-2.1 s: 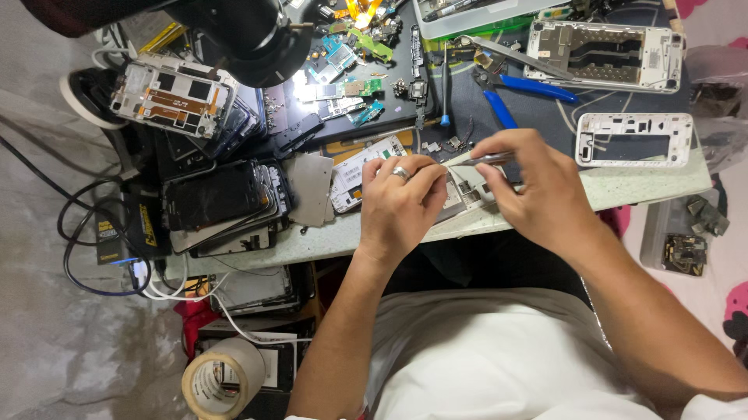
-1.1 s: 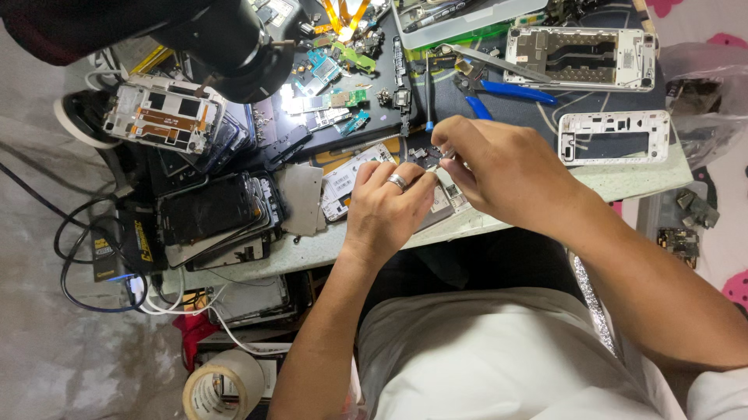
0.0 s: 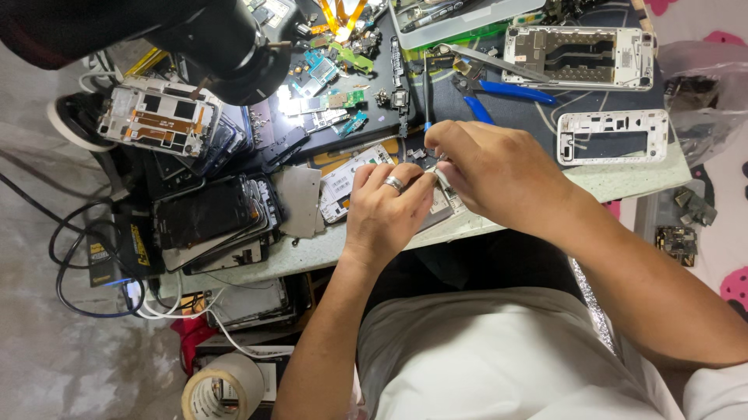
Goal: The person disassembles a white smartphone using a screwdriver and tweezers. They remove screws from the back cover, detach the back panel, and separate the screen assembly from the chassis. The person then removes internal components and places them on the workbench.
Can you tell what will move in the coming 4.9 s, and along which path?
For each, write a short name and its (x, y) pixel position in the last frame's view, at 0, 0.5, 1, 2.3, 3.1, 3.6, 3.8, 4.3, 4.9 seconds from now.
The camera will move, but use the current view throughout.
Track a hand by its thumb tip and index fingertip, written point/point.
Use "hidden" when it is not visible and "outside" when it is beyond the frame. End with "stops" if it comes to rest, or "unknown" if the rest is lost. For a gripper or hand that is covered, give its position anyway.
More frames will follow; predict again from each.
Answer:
silver screwdriver with red cap: (439, 160) (438, 164) hidden (442, 157) (475, 159) (539, 163) (527, 156) (507, 172) (506, 175)
left hand: (428, 189)/(431, 178) (429, 188)/(431, 176) (429, 187)/(431, 174) (428, 188)/(428, 176) (427, 183)/(424, 179) (425, 183)/(424, 180) (423, 185)/(423, 182) (424, 178)/(422, 171) (427, 166)/(426, 170)
right hand: (443, 166)/(438, 140) (444, 168)/(435, 141) (439, 172)/(441, 139) (443, 165)/(439, 136) (468, 172)/(476, 144) (523, 169)/(546, 150) (514, 162)/(536, 145) (497, 181)/(511, 157) (494, 184)/(505, 163)

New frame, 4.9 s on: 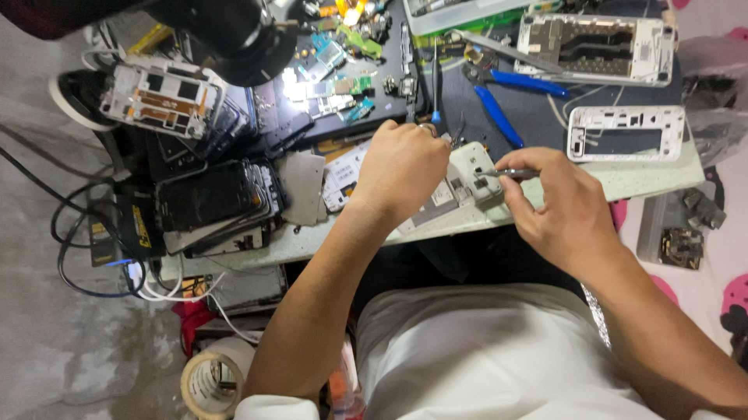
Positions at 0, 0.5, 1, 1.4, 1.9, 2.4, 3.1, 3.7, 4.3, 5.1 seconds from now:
white smartphone: (443, 192) (443, 195) (441, 187) (423, 176) (420, 184) (424, 183) (441, 181) (450, 190) stops
silver screwdriver with red cap: (514, 173) (519, 180) (545, 175) (552, 183) (456, 261) (444, 270) (477, 258) (543, 186) (546, 177) (511, 140)
left hand: (434, 162)/(432, 166) (431, 185)/(425, 175) (428, 183)/(433, 165) (398, 159)/(389, 131) (431, 148)/(403, 131) (470, 189)/(393, 118) (463, 200)/(429, 129) (467, 213)/(458, 152) (470, 219)/(458, 167) (459, 219)/(446, 179)
right hand: (502, 182)/(515, 161) (505, 187)/(523, 166) (530, 181)/(566, 154) (539, 188)/(572, 146) (454, 265)/(449, 213) (444, 274)/(439, 236) (475, 265)/(463, 218) (540, 192)/(552, 152) (543, 180)/(569, 141) (496, 151)/(511, 109)

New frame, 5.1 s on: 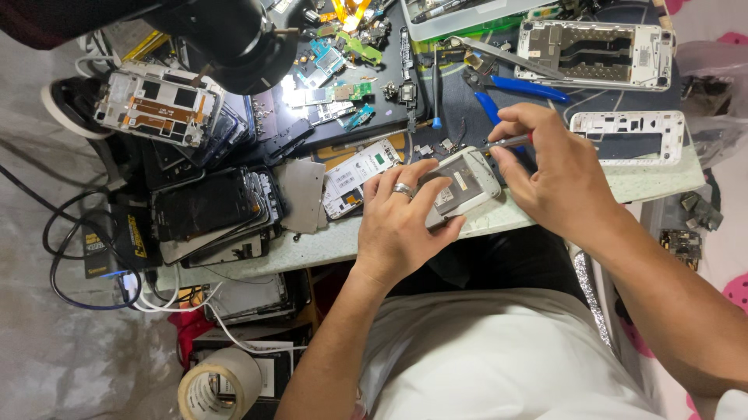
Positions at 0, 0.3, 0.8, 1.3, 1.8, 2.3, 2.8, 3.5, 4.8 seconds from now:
silver screwdriver with red cap: (510, 141) (492, 136) (492, 133) (494, 133) (493, 136) (494, 137) (492, 139) (487, 134) hidden
right hand: (495, 153)/(510, 111) (476, 149)/(487, 115) (474, 145)/(489, 113) (480, 146)/(489, 118) (481, 151)/(488, 125) (483, 151)/(490, 124) (476, 151)/(492, 122) (476, 147)/(490, 123) (473, 142)/(493, 122)

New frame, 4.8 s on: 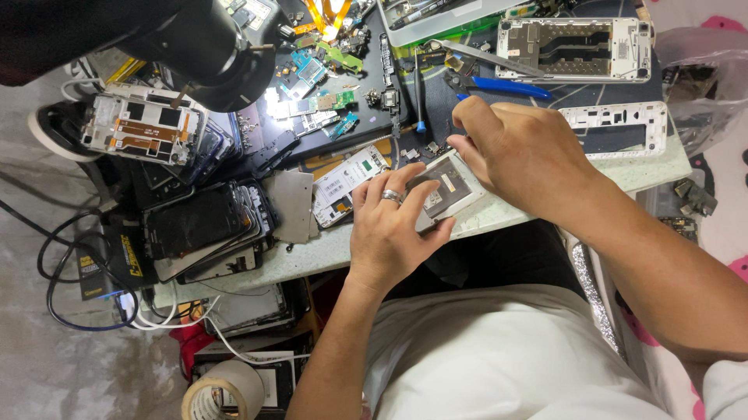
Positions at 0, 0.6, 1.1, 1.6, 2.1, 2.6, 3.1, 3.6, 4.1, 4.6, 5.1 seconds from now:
silver screwdriver with red cap: hidden hidden hidden hidden hidden hidden hidden hidden hidden (490, 138) (526, 160)
left hand: (448, 221)/(432, 185) (448, 221)/(432, 185) (448, 221)/(432, 185) (446, 220)/(433, 184) (446, 221)/(431, 186) (446, 221)/(430, 184) (446, 219)/(431, 184) (446, 221)/(431, 186) (444, 218)/(429, 185) (436, 184)/(428, 173) (418, 166)/(413, 169)
right hand: (451, 143)/(469, 123) (454, 144)/(464, 125) (462, 151)/(465, 140) (454, 148)/(469, 138) (456, 151)/(470, 130) (458, 144)/(466, 124) (458, 151)/(453, 130) (458, 150)/(452, 126) (456, 150)/(450, 125) (475, 154)/(489, 119) (509, 167)/(538, 148)

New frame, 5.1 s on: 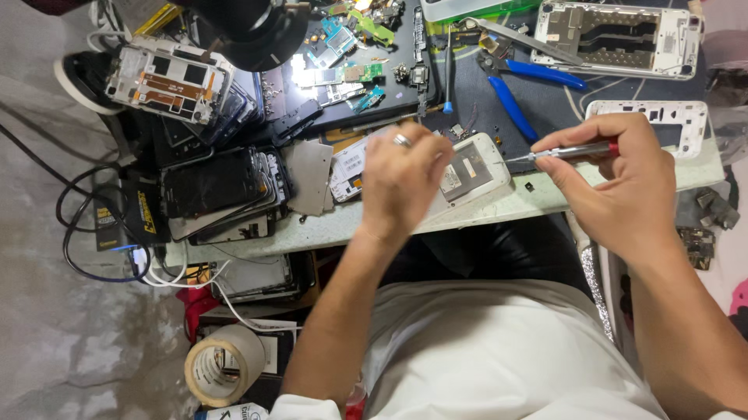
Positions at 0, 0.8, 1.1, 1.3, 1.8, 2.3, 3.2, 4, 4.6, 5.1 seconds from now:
silver screwdriver with red cap: (563, 152) (573, 154) (559, 161) (550, 150) (533, 149) (519, 134) (508, 133) hidden hidden hidden
left hand: (450, 150)/(446, 152) (429, 122)/(429, 119) (471, 210)/(457, 172) (470, 212)/(458, 175) (469, 213)/(457, 176) (467, 212)/(457, 175) (468, 212)/(457, 177) (629, 357)/(626, 276) (600, 292)/(617, 249) (461, 190)/(469, 178)
right hand: (545, 157)/(578, 140) (559, 157)/(599, 131) (538, 168)/(562, 141) (530, 159)/(555, 131) (521, 160)/(528, 135) (499, 146)/(520, 118) (503, 146)/(513, 118) (499, 143)/(521, 125) (496, 148)/(505, 123) (501, 147)/(500, 121)

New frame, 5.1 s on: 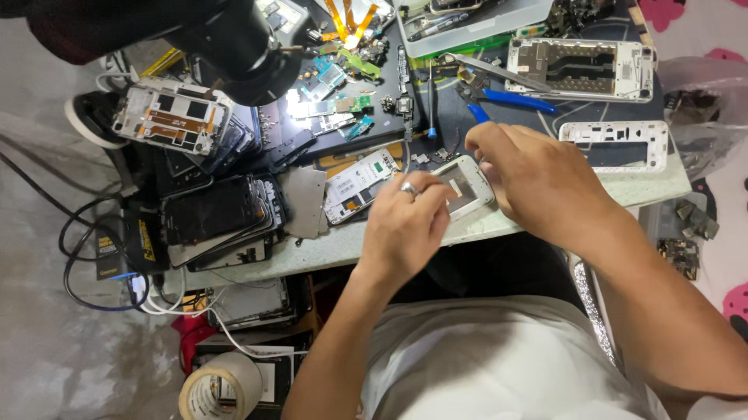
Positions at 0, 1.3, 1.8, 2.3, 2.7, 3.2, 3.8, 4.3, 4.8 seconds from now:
silver screwdriver with red cap: hidden (494, 157) (512, 159) (524, 170) (513, 182) (515, 179) (510, 180) (514, 177) (523, 161)
left hand: (445, 208)/(452, 197) (456, 196)/(448, 177) (465, 180)/(463, 173) (470, 166)/(465, 173) (471, 181)/(467, 171) (476, 173)/(474, 171) (386, 93)/(383, 80) (403, 110)/(402, 94) (466, 216)/(466, 189)
right hand: (480, 167)/(477, 143) (495, 166)/(492, 139) (501, 168)/(508, 145) (512, 181)/(521, 157) (509, 194)/(514, 168) (512, 193)/(518, 167) (505, 190)/(517, 169) (504, 188)/(518, 164) (510, 172)/(528, 145)

